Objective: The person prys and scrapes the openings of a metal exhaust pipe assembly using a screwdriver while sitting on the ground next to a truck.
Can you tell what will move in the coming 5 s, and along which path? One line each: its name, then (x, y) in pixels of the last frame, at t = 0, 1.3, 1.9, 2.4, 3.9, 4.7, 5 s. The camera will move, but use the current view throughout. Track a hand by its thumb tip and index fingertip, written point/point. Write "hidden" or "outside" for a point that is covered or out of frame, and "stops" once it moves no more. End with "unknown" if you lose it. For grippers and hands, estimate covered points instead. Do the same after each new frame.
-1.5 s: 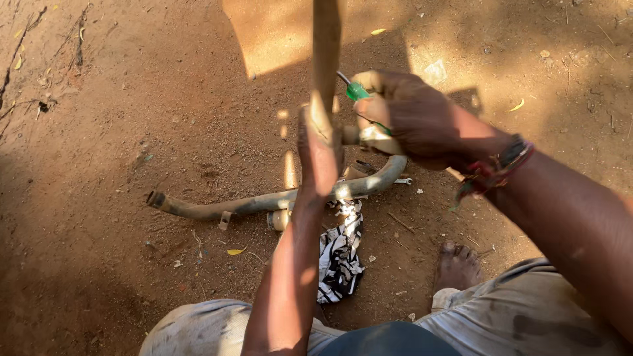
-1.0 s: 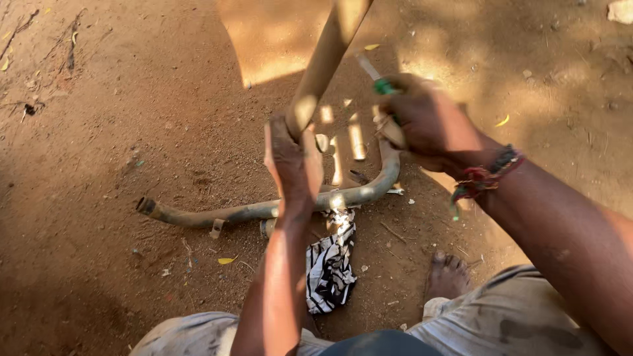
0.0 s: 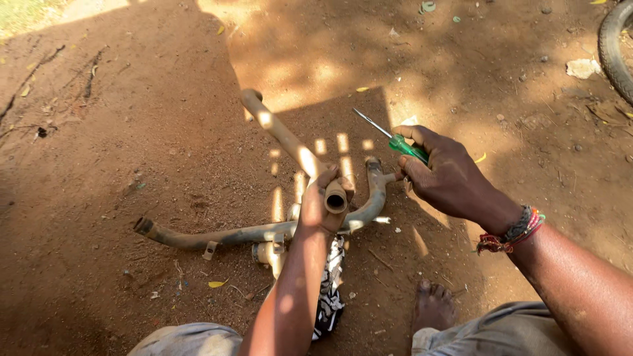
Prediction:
tan branched metal pipe: (305, 158) (293, 174) (315, 172) (309, 183) (296, 180) (286, 191) (284, 141)
green-handled screwdriver: (398, 143) (327, 193) (324, 194) (330, 188) (360, 201) (341, 210) (345, 203)
left hand: (331, 169)/(334, 168) (332, 191)/(341, 195) (332, 192)/(344, 194) (338, 194)/(344, 194) (324, 187)/(327, 189) (322, 191)/(324, 192) (313, 172)/(314, 172)
right hand: (405, 159)/(394, 133) (339, 230)/(329, 206) (333, 230)/(330, 211) (334, 225)/(329, 202) (362, 208)/(352, 194) (344, 214)/(342, 209) (347, 213)/(344, 211)

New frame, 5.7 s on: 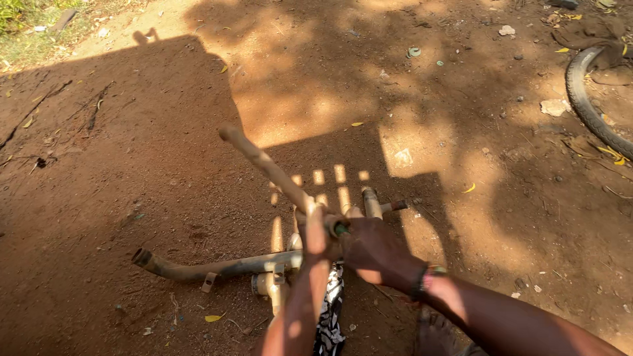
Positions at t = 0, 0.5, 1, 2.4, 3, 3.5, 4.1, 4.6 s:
tan branched metal pipe: (290, 188) (283, 189) (291, 168) (277, 153) (265, 172) (285, 192) (300, 190) (300, 187)
green-handled screwdriver: (340, 228) (346, 233) (338, 221) (339, 217) (347, 219) (340, 216) (338, 221) (334, 221)
left hand: (317, 202)/(325, 205) (307, 196)/(310, 196) (312, 195)/(313, 192) (306, 187)/(307, 183) (300, 192)/(291, 189) (312, 202)/(319, 200) (320, 202)/(327, 204) (318, 201)/(323, 202)
right hand: (345, 240)/(344, 233) (353, 239)/(353, 226) (343, 229)/(356, 214) (343, 231)/(350, 218) (364, 239)/(341, 216) (368, 251)/(354, 222) (363, 243)/(344, 220) (354, 242)/(344, 229)

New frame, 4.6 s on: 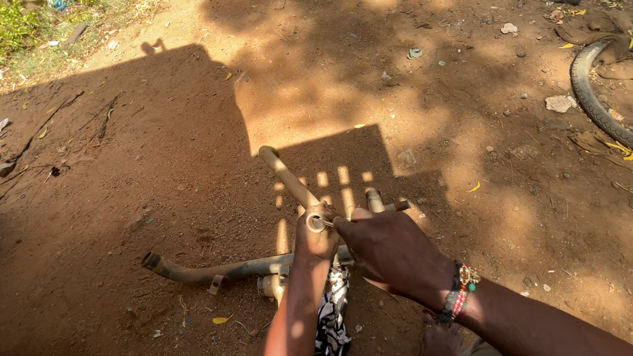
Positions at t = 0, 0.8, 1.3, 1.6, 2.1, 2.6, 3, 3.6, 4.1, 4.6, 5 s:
tan branched metal pipe: (300, 192) (276, 197) (268, 190) (268, 188) (279, 164) (289, 159) (296, 158) (285, 162) (301, 177) (292, 187) (294, 187)
green-handled screwdriver: (330, 224) (327, 232) (332, 231) (333, 224) (373, 193) (338, 200) (325, 197) (364, 167) (335, 192) (320, 197) (322, 196)
left hand: (319, 205)/(324, 205) (298, 208)/(306, 205) (296, 195)/(301, 198) (305, 198)/(290, 197) (279, 184)/(265, 185) (299, 180)/(272, 176) (303, 183)/(276, 176) (294, 183)/(286, 180) (315, 193)/(325, 192) (310, 198)/(320, 197) (312, 200)/(321, 200)
right hand: (351, 244)/(341, 232) (338, 242)/(344, 245) (333, 240)/(329, 230) (337, 229)/(333, 223) (376, 197)/(386, 202) (335, 221)/(341, 227) (330, 215)/(336, 216) (360, 192)/(365, 199) (337, 211)/(348, 220) (320, 217)/(331, 220) (318, 216)/(333, 221)

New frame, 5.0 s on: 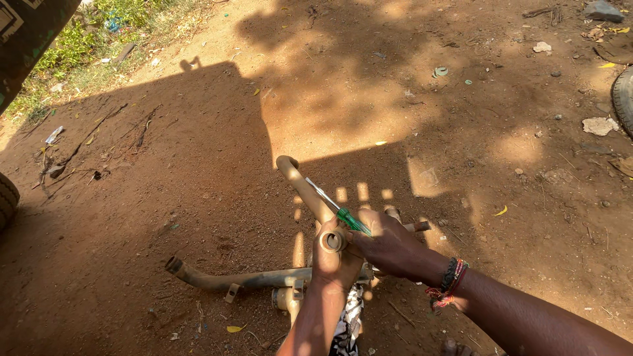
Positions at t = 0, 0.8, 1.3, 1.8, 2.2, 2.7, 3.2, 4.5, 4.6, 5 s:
tan branched metal pipe: (316, 203) (308, 222) (279, 225) (273, 221) (260, 222) (303, 212) (320, 197) (304, 260) (312, 261) (313, 268)
green-handled screwdriver: (344, 215) (346, 210) (357, 249) (325, 249) (339, 266) (379, 203) (383, 191) (381, 220) stops
left hand: (335, 216)/(343, 217) (327, 213)/(333, 213) (304, 211)/(309, 211) (301, 213)/(307, 214) (296, 212)/(295, 215) (329, 209)/(339, 207) (361, 231)/(357, 215) (340, 221)/(330, 208) stops
right hand: (340, 234)/(354, 240) (349, 222)/(352, 215) (358, 258)/(352, 245) (338, 278)/(339, 263) (348, 282)/(348, 279) (387, 212)/(385, 200) (387, 199)/(385, 192) (377, 243)/(388, 244) stops

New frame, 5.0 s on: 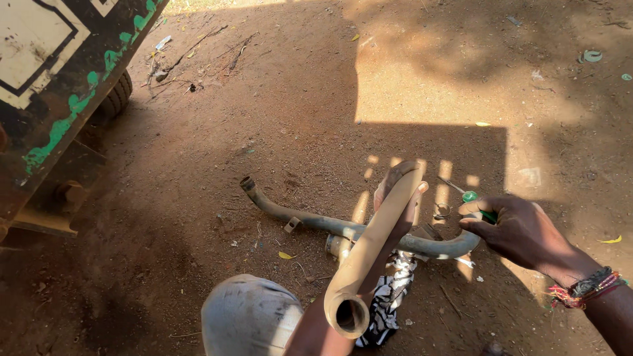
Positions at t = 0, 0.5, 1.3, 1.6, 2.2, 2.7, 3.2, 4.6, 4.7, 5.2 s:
tan branched metal pipe: (384, 222) (380, 219) (353, 179) (383, 195) (372, 198) (381, 197) (385, 193) (425, 196) (436, 205) (387, 167)
green-handled screwdriver: (469, 197) (470, 193) (484, 184) (472, 157) (424, 155) (435, 160) (436, 156) (570, 160) (560, 165) (473, 171)
metal hose clamp: hidden hidden hidden hidden hidden hidden hidden (568, 213) (553, 213) (478, 213)
left hand: (423, 187)/(417, 169) (421, 191)/(418, 173) (385, 161)/(394, 161) (412, 171)/(435, 170) (402, 182)/(418, 179) (409, 180)/(429, 186) (414, 176)/(435, 185) (417, 229)/(405, 221) (427, 232)/(416, 230) (420, 182)/(401, 181)
right hand: (460, 220)/(470, 223) (464, 218)/(470, 209) (469, 208)/(473, 197) (460, 198)/(462, 171) (423, 198)/(430, 168) (427, 204)/(437, 172) (427, 202)/(438, 170) (566, 181)/(552, 174) (555, 184)/(543, 175) (487, 200)/(477, 177)

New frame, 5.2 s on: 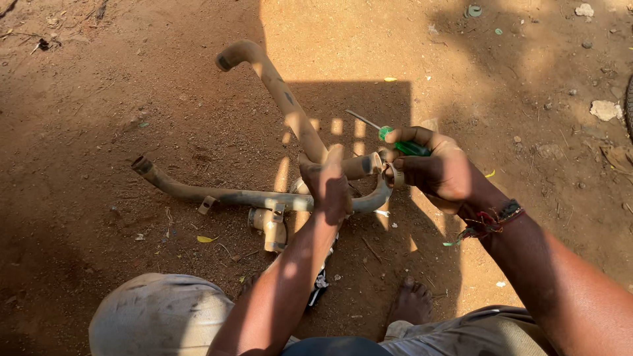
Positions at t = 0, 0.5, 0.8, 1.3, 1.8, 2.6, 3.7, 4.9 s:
tan branched metal pipe: (305, 133) (312, 131) (318, 130) (321, 137) (325, 140) (332, 144) (363, 154) (331, 177)
green-handled screwdriver: (387, 133) (387, 133) (392, 124) (410, 110) (404, 115) (401, 115) (397, 115) hidden
metal hose clamp: (392, 175) (389, 173) (391, 168) (396, 154) (389, 152) (388, 157) (393, 148) (269, 111)
left hand: (338, 148)/(320, 147) (344, 148)/(321, 144) (350, 150)/(331, 149) (345, 140)/(330, 137) (351, 141)/(337, 134) (353, 139)/(344, 133) (388, 178)/(378, 132) (270, 112)/(266, 93)
right hand: (400, 162)/(390, 140) (387, 160)/(381, 140) (395, 159)/(392, 134) (409, 150)/(409, 124) (404, 152)/(405, 128) (393, 167)/(393, 136) (393, 160)/(395, 121) (378, 189)/(370, 198)

